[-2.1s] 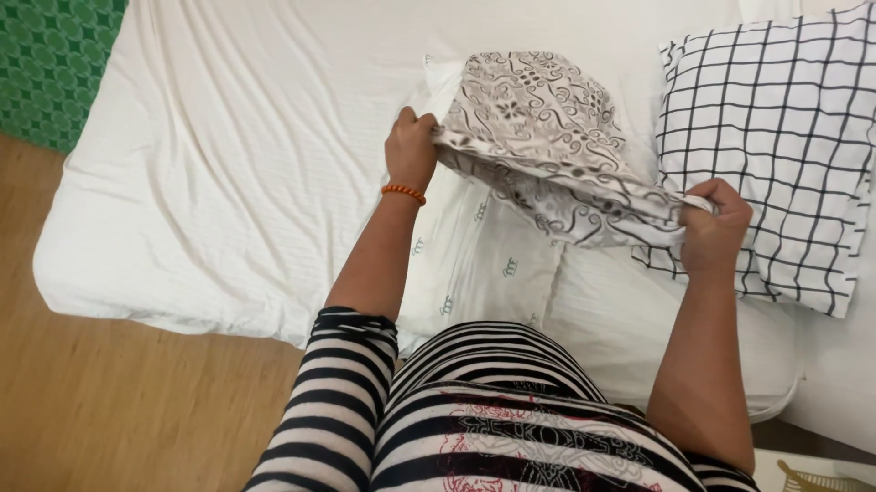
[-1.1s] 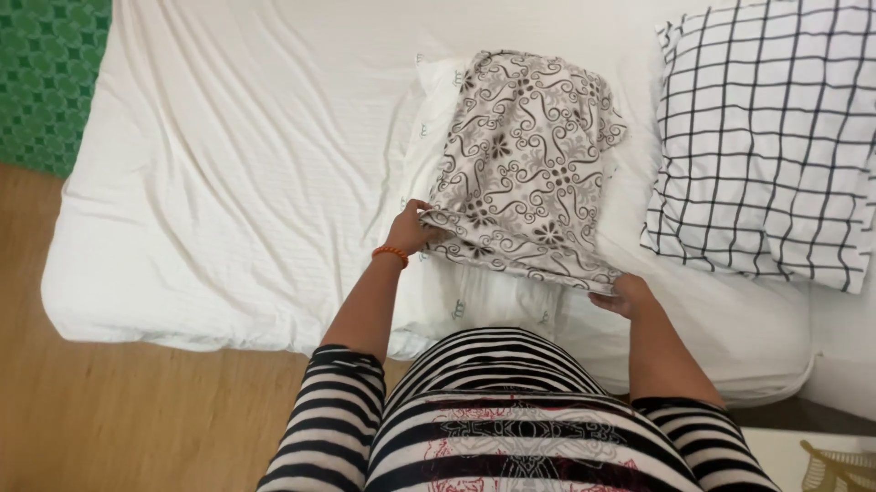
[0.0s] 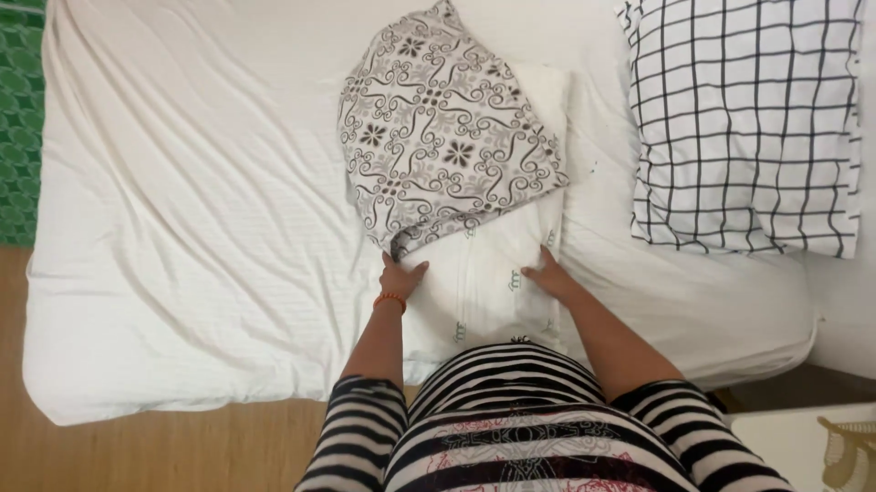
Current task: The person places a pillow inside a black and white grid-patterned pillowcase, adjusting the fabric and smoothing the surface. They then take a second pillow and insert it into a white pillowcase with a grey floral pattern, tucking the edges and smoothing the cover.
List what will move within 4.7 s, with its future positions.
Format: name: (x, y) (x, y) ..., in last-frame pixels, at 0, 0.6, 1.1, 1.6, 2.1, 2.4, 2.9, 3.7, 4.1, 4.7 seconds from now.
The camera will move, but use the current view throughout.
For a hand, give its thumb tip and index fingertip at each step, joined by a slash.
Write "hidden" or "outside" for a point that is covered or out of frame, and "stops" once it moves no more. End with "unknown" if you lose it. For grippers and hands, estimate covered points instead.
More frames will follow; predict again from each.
grey floral pillowcase: (438, 134) (438, 129) (369, 135) (417, 237) (430, 239) (437, 240) (434, 231) (449, 227) (350, 191) (336, 224)
white pillow with green logos: (479, 257) (481, 255) (520, 284) (609, 245) (611, 215) (606, 223) stops
left hand: (428, 265)/(380, 252) (399, 236)/(408, 238) (369, 257)/(399, 226) (487, 322)/(484, 312) (466, 305)/(460, 297) (449, 308)/(447, 299) (433, 304)/(434, 307) (280, 222)/(276, 218) (212, 217)/(218, 211) (406, 312)/(394, 307)
right hand: (520, 269)/(544, 244) (507, 292)/(554, 261) (512, 224)/(510, 186) (593, 236)/(594, 201) (564, 286)/(555, 254) (542, 284)/(545, 254) (486, 270)/(479, 269) (565, 206)/(529, 194) (492, 221)/(460, 214) (422, 297)/(421, 290)

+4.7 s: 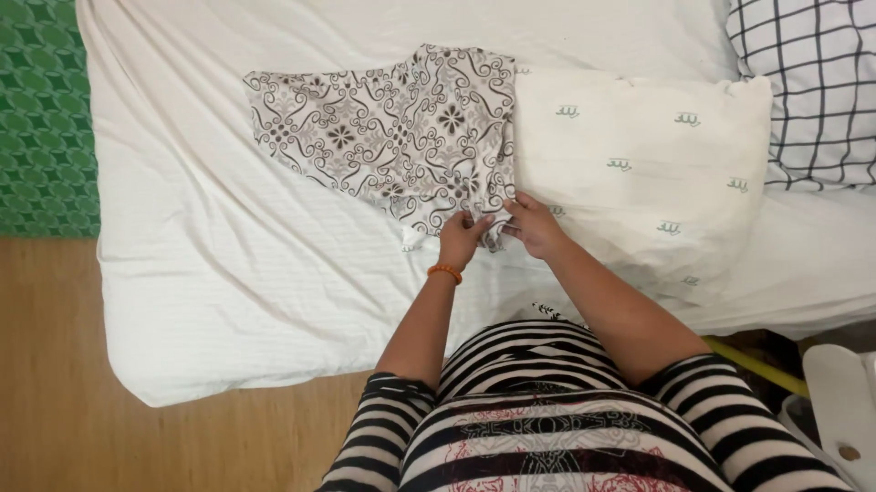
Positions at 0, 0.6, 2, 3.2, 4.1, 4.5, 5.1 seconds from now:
grey floral pillowcase: (411, 137) (431, 135) (458, 143) (442, 148) (405, 164) (397, 173) (381, 186)
white pillow with green logos: (609, 178) (609, 178) (692, 150) (684, 153) (658, 164) (633, 168) (620, 177)
left hand: (489, 216)/(473, 216) (459, 195)/(464, 186) (474, 232)/(477, 242) (409, 224)/(413, 219) (462, 201)/(454, 207) (460, 237)/(451, 235) (420, 276)/(415, 271)
right hand: (504, 200)/(500, 195) (543, 202)/(538, 192) (613, 188)/(588, 166) (686, 151)/(676, 134) (663, 179)/(651, 169) (602, 247)/(578, 211) (534, 248)/(501, 208)

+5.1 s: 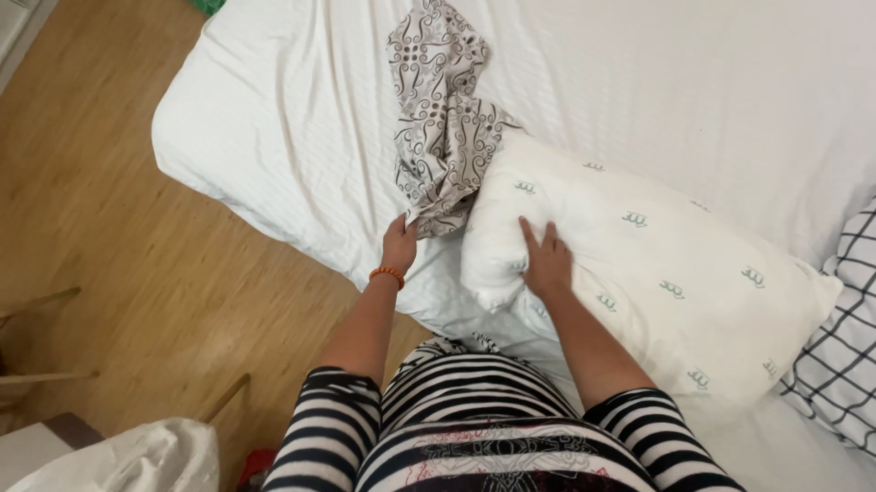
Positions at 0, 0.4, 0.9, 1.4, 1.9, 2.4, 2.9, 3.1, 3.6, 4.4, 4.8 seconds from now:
grey floral pillowcase: (441, 123) (441, 115) (437, 82) (470, 113) (478, 133) (486, 122) (486, 136) (484, 142) (467, 135) (454, 133) (460, 154)
white pillow with green logos: (637, 267) (642, 261) (625, 266) (640, 289) (657, 298) (666, 275) (666, 285) (655, 276) (634, 291) (634, 277) (640, 282)
left hand: (413, 221)/(412, 215) (414, 180)/(416, 172) (463, 137)/(448, 143) (510, 199)/(502, 183) (442, 236)/(428, 227) (445, 204)/(439, 203) (447, 214)/(438, 209) (482, 235)/(466, 216) (434, 247)/(414, 223) (469, 235)/(455, 227) (508, 260)/(508, 241)
right hand: (521, 273)/(522, 218) (579, 240)/(572, 221) (609, 287)/(593, 266) (597, 268)/(589, 240) (629, 248)/(635, 223) (658, 227)/(672, 208) (657, 239)/(673, 221) (635, 232)/(652, 216) (518, 269)/(502, 254) (515, 234)/(508, 207) (506, 241)/(510, 230)

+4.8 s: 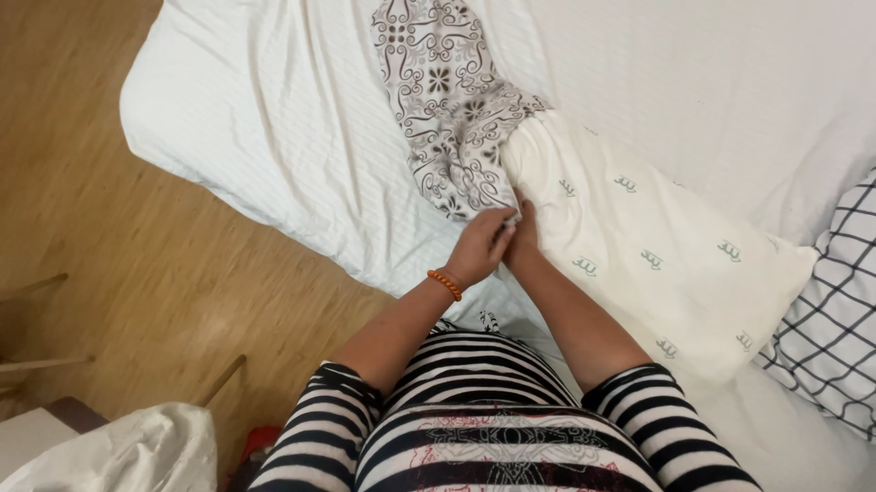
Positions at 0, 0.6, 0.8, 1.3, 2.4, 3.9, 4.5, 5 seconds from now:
grey floral pillowcase: (452, 112) (450, 107) (453, 111) (455, 126) (470, 138) (446, 102) (439, 104) (460, 163)
white pillow with green logos: (643, 246) (627, 252) (629, 255) (640, 256) (648, 271) (632, 290) (620, 292) (632, 295)
left hand: (504, 224)/(504, 205) (461, 209)/(432, 204) (465, 218)/(452, 213) (500, 252)/(490, 242) (510, 248)/(507, 235) (504, 153)/(493, 115) (506, 168)/(511, 151) (560, 231)/(569, 212)
right hand: (504, 208)/(509, 196) (496, 253)/(473, 226) (491, 249)/(472, 221) (501, 259)/(494, 231) (558, 278)/(548, 249) (569, 290)/(567, 242) (543, 213)/(566, 176) (522, 227)/(528, 201)

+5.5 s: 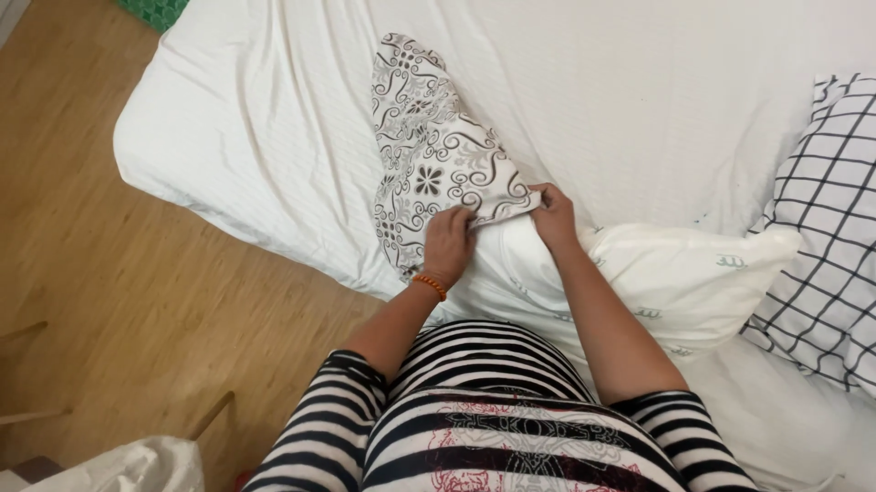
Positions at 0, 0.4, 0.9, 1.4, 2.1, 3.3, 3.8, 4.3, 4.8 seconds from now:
grey floral pillowcase: (435, 161) (536, 93) (662, 56) (691, 38) (538, 69) (575, 60) outside (858, 48) (858, 48)
white pillow with green logos: (602, 280) (610, 259) (613, 264) (611, 229) (615, 198) (598, 225) (592, 199) (603, 206) (585, 193)
left hand: (474, 231)/(473, 209) (425, 240)/(431, 238) (503, 170)/(477, 143) (517, 123)/(514, 107) (491, 189)/(486, 187) (508, 121)/(503, 131) (743, 113)/(740, 103) (649, 218)/(670, 204) (593, 208)/(563, 176)
right hand: (527, 200)/(526, 188) (659, 146)/(666, 128) (713, 158)/(715, 133) (778, 159)/(781, 150) (535, 275)/(564, 214) (624, 231)/(633, 198) (649, 245)/(625, 226) (658, 294)/(653, 285) (634, 264)/(649, 223)

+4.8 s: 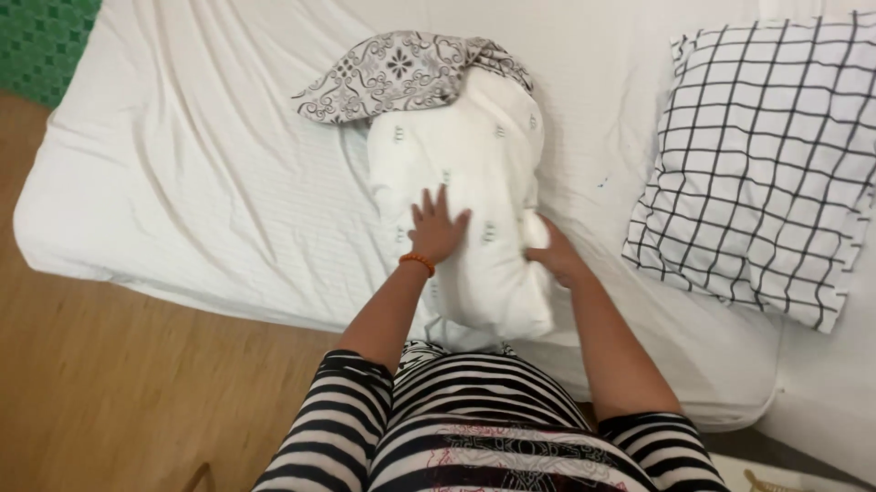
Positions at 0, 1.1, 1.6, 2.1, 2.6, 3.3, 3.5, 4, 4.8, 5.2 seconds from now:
grey floral pillowcase: (404, 75) (404, 75) (332, 136) (363, 247) (379, 245) (312, 231) (314, 224) (277, 223) (311, 222) (310, 220)
white pillow with green logos: (463, 198) (459, 228) (486, 242) (530, 253) (540, 271) stops
left hand: (471, 212)/(441, 186) (391, 187)/(361, 203) (398, 236)/(403, 222) (390, 287)/(404, 301) (409, 307)/(388, 279) (214, 218)/(182, 219) (285, 247)/(285, 236) (380, 277)/(370, 260) (420, 274)/(415, 262) (433, 262)/(422, 236)
right hand: (525, 255)/(533, 214) (477, 291)/(508, 231) (545, 251)/(536, 218) (549, 243)/(542, 210) (448, 266)/(440, 237) (351, 242)/(338, 209) (427, 279)/(426, 263) (447, 322)/(437, 300) (459, 303)/(443, 290) (486, 229)/(480, 212)

